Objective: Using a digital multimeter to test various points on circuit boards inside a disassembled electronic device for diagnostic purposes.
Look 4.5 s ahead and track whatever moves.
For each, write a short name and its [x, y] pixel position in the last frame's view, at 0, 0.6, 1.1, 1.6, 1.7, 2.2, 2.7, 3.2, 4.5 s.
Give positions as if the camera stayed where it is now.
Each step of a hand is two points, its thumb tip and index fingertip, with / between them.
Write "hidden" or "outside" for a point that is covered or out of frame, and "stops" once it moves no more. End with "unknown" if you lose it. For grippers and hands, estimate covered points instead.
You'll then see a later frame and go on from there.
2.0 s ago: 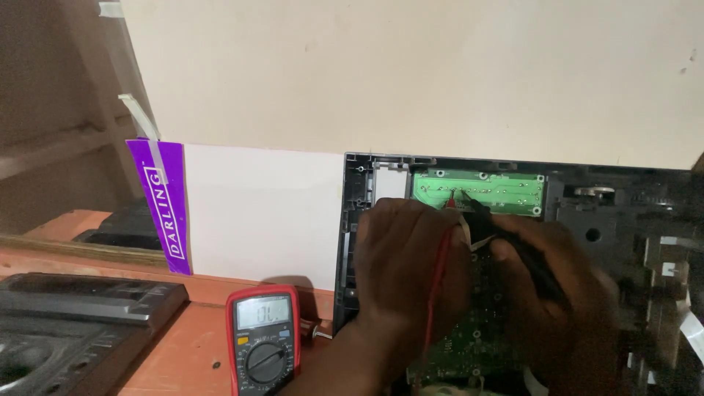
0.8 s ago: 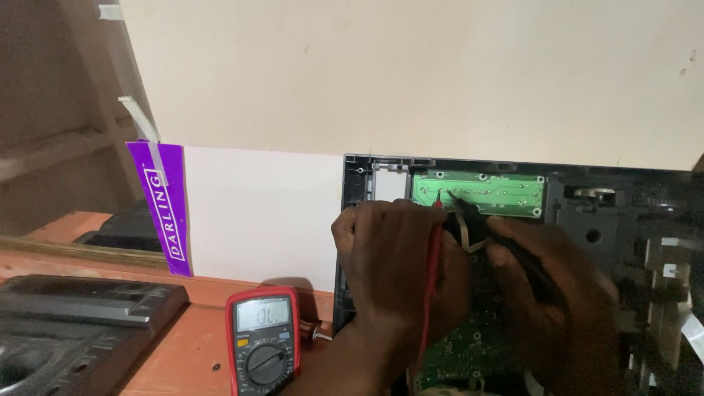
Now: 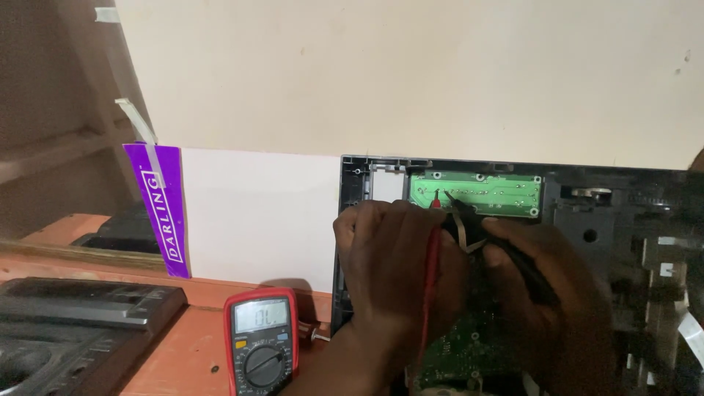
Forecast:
red multimeter probe: [433, 242] [422, 239] [421, 239] [429, 243] [435, 246] [442, 254] [430, 275] [428, 276] [429, 265]
black multimeter probe: [500, 242] [493, 241] [482, 242] [523, 237] [543, 239] [544, 263] [518, 282] [520, 280] [505, 276]
left hand: [433, 237]/[441, 222] [418, 262]/[433, 266] [425, 245]/[436, 237] [432, 260]/[426, 272] [443, 263]/[431, 276] [450, 250]/[447, 258] [431, 260]/[427, 266] [428, 259]/[428, 259] [431, 251]/[430, 265]
right hand: [497, 255]/[491, 227] [493, 262]/[489, 233] [485, 260]/[476, 230] [543, 252]/[531, 227] [538, 243]/[546, 231] [519, 250]/[517, 239] [499, 260]/[501, 247] [503, 260]/[505, 246] [489, 259]/[489, 246]

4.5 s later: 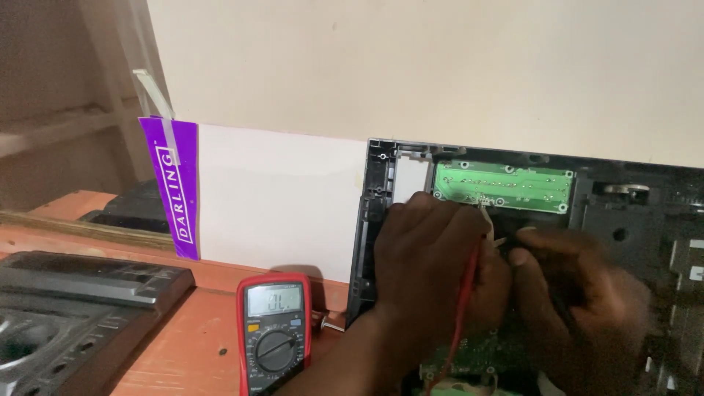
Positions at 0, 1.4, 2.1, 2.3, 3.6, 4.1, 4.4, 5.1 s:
red multimeter probe: [474, 254] [489, 236] [567, 244] [553, 248] [529, 242] [530, 241] [532, 242] [537, 240]
black multimeter probe: [541, 271] [582, 245] [593, 254] [587, 255] [574, 253] stops
left hand: [476, 239]/[476, 254] [496, 225]/[507, 223] [585, 231]/[582, 224] [571, 235]/[574, 215] [547, 238]/[545, 208] [550, 235]/[550, 212] [551, 236]/[550, 212] [559, 238]/[556, 215]
right hand: [524, 253]/[525, 240] [574, 237]/[579, 202] [576, 235]/[589, 210] [563, 238]/[575, 216] [557, 244]/[565, 218] stops

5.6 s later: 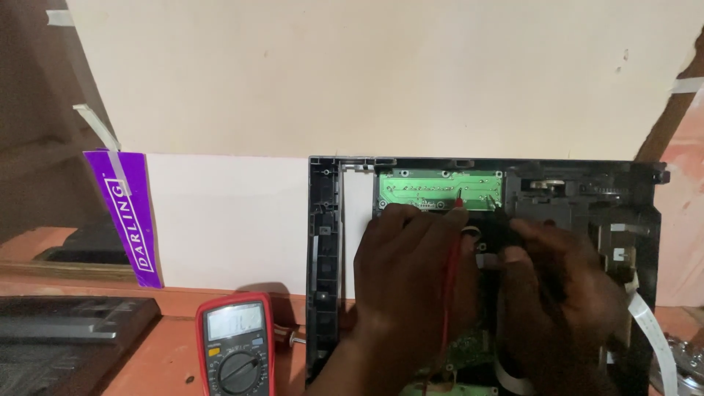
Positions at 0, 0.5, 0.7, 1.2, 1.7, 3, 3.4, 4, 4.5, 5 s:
red multimeter probe: [454, 244] [465, 251] [468, 255] [465, 255] [464, 256] [460, 224] [458, 224] [459, 224] [459, 234] [460, 241]
black multimeter probe: [529, 251] [523, 256] [523, 260] [519, 262] [519, 262] [526, 244] [526, 244] [525, 245] [531, 254] [533, 255]
left hand: [469, 240]/[469, 217] [481, 247]/[481, 224] [482, 251]/[484, 222] [477, 248]/[480, 221] [480, 249]/[481, 227] [471, 244]/[474, 213] [468, 238]/[474, 213] [468, 239]/[473, 213] [470, 245]/[473, 234] [469, 249]/[473, 230]
right hand: [518, 249]/[524, 224] [506, 243]/[516, 228] [509, 243]/[519, 229] [503, 243]/[513, 228] [503, 243]/[514, 230] [512, 235]/[523, 222] [514, 236]/[526, 221] [513, 237]/[521, 223] [518, 242]/[527, 230] [521, 241]/[528, 229]

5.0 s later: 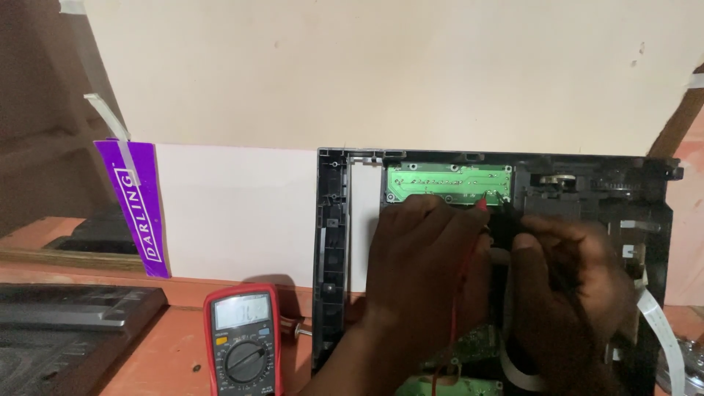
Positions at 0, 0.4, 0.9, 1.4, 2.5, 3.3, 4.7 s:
red multimeter probe: [471, 234] [469, 233] [468, 234] [456, 235] [455, 236] [429, 229] [431, 234]
black multimeter probe: [542, 251] [535, 252] [527, 246] [521, 238] [518, 239] [508, 234] [503, 233]
left hand: [481, 243]/[484, 224] [478, 238]/[487, 213] [481, 233]/[475, 242] [464, 229]/[466, 212] [464, 230]/[468, 220] [439, 220]/[442, 209] [438, 225]/[442, 220]
right hand: [531, 237]/[538, 225] [520, 237]/[529, 225] [509, 238]/[522, 221] [503, 237]/[511, 212] [500, 238]/[510, 211] [497, 240]/[500, 213] [495, 243]/[492, 214]

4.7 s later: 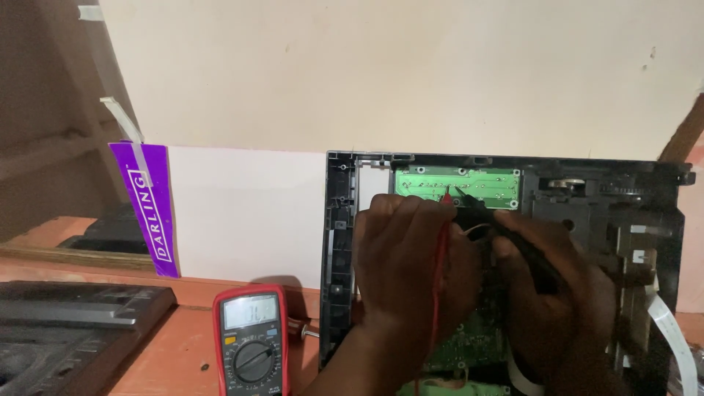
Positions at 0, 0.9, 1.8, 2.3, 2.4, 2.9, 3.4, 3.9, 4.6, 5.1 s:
red multimeter probe: [442, 238] [429, 235] [432, 236] [421, 232] [420, 232] [422, 234] [428, 247] [427, 245] [436, 242] [483, 298]
black multimeter probe: [514, 238] [506, 238] [501, 238] [501, 238] [500, 236] [495, 239] [553, 248] [542, 247] [562, 273] [573, 282]
left hand: [450, 229]/[454, 224] [439, 227]/[440, 224] [441, 229]/[443, 224] [425, 232]/[428, 217] [422, 230]/[427, 219] [424, 232]/[428, 220] [434, 245]/[437, 244] [431, 239]/[437, 234] [435, 230]/[449, 227] [480, 311]/[487, 303]
right hand: [506, 247]/[503, 218] [505, 251]/[501, 218] [500, 251]/[493, 219] [506, 254]/[499, 224] [504, 251]/[494, 219] [499, 253]/[487, 224] [541, 247]/[533, 230] [529, 248]/[517, 231] [532, 239]/[571, 250] [545, 246]/[549, 219]

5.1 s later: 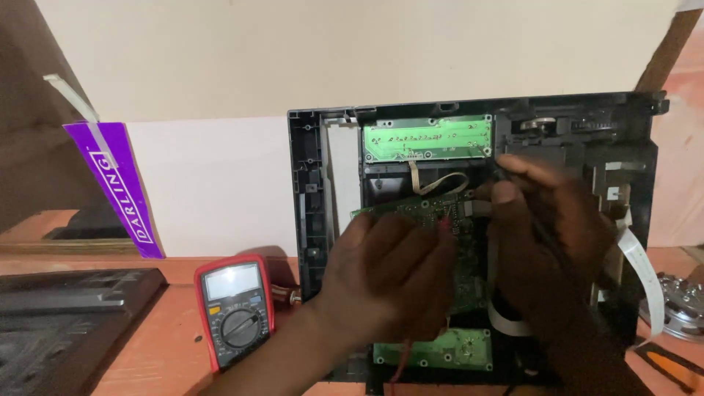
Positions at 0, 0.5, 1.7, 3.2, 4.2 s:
red multimeter probe: [441, 240] [434, 252] [410, 246] [419, 239] [419, 240]
black multimeter probe: [533, 218] [547, 182] [516, 263] [508, 263] [508, 266]
left hand: [438, 252]/[446, 244] [445, 256]/[439, 265] [411, 258]/[419, 241] [412, 269]/[427, 249] [416, 274]/[426, 252]
right hand: [506, 185]/[511, 157] [524, 173]/[512, 178] [480, 223]/[486, 217] [479, 227]/[480, 221] [477, 230]/[480, 227]

